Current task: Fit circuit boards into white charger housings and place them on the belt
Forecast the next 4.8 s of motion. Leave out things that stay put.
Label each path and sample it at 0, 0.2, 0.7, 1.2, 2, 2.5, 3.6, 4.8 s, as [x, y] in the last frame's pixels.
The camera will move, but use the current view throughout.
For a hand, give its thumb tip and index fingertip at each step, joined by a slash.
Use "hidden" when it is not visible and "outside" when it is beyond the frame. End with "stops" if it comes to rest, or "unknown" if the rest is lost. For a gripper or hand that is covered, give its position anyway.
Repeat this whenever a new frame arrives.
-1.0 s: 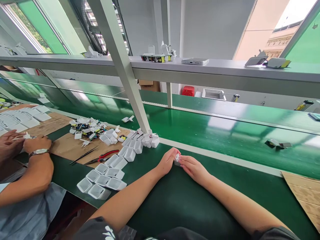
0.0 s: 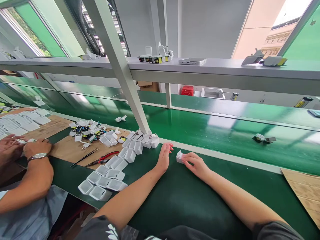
white charger with plug cap: [181, 157] [180, 158] [205, 138] [200, 138] [191, 135] [187, 133] [173, 132] [177, 124]
left hand: [168, 146]/[173, 148] [169, 146]/[174, 148] [171, 146]/[175, 148] [176, 148]/[177, 149] [179, 150]/[179, 151] [181, 153]/[180, 152] [183, 157]/[182, 155] [181, 156]/[181, 154]
right hand: [187, 162]/[183, 161] [186, 162]/[182, 161] [205, 141]/[207, 139] [198, 142]/[202, 139] [191, 136]/[192, 135] [189, 133]/[189, 132] [178, 141]/[174, 133] [180, 125]/[178, 120]

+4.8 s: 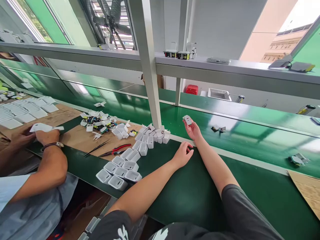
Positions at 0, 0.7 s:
white charger with plug cap: [187, 120] [178, 125]
right hand: [190, 122]/[188, 117] [179, 129]/[177, 126]

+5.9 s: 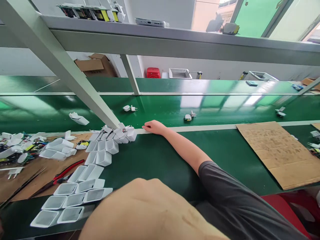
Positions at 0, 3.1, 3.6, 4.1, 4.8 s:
circuit board with white plug cap: [190, 117] [177, 125] stops
right hand: [143, 128]/[150, 130] [179, 115]/[173, 123] [179, 116]/[174, 120] [181, 114]/[173, 122] [180, 115]/[172, 123]

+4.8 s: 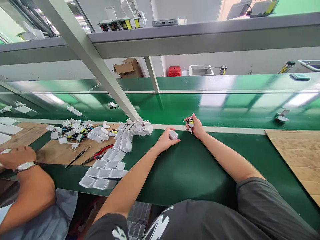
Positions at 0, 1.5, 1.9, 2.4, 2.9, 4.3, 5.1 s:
circuit board with white plug cap: [190, 123] [173, 125] [176, 126] [179, 124] [175, 125] [172, 130] [173, 130]
white charger housing: [173, 135] [168, 130] [171, 132] stops
left hand: [180, 141]/[175, 132] [175, 130]/[171, 123] [179, 133]/[175, 125] [175, 136]/[172, 127] [177, 134]/[171, 126] [175, 135]/[171, 127] [174, 134]/[171, 126]
right hand: [194, 114]/[186, 121] [178, 129]/[180, 126] [179, 127]/[178, 123] [181, 123]/[181, 122] [178, 130]/[178, 125] [176, 137]/[172, 133] [177, 136]/[174, 131]

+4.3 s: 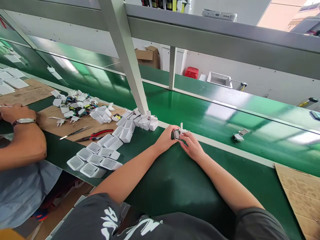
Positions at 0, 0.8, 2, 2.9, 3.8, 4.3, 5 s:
right hand: [181, 143]/[178, 137] [182, 141]/[181, 136] [180, 143]/[178, 137] [181, 142]/[175, 136] [184, 139]/[179, 134] [182, 139]/[177, 136] [185, 135]/[184, 131]

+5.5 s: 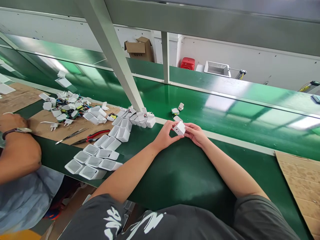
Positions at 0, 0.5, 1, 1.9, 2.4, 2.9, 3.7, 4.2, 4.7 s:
left hand: [183, 137]/[180, 123] [182, 136]/[181, 122] [182, 136]/[181, 122] [173, 125]/[173, 121] [173, 124]/[172, 121] [179, 132]/[176, 124] [177, 135]/[178, 126] stops
right hand: [186, 128]/[183, 125] [187, 128]/[185, 124] [186, 128]/[184, 124] [179, 136]/[174, 133] [180, 136]/[177, 125] [179, 136]/[178, 127] [181, 135]/[178, 135] [179, 138]/[175, 136] [179, 137]/[174, 136]

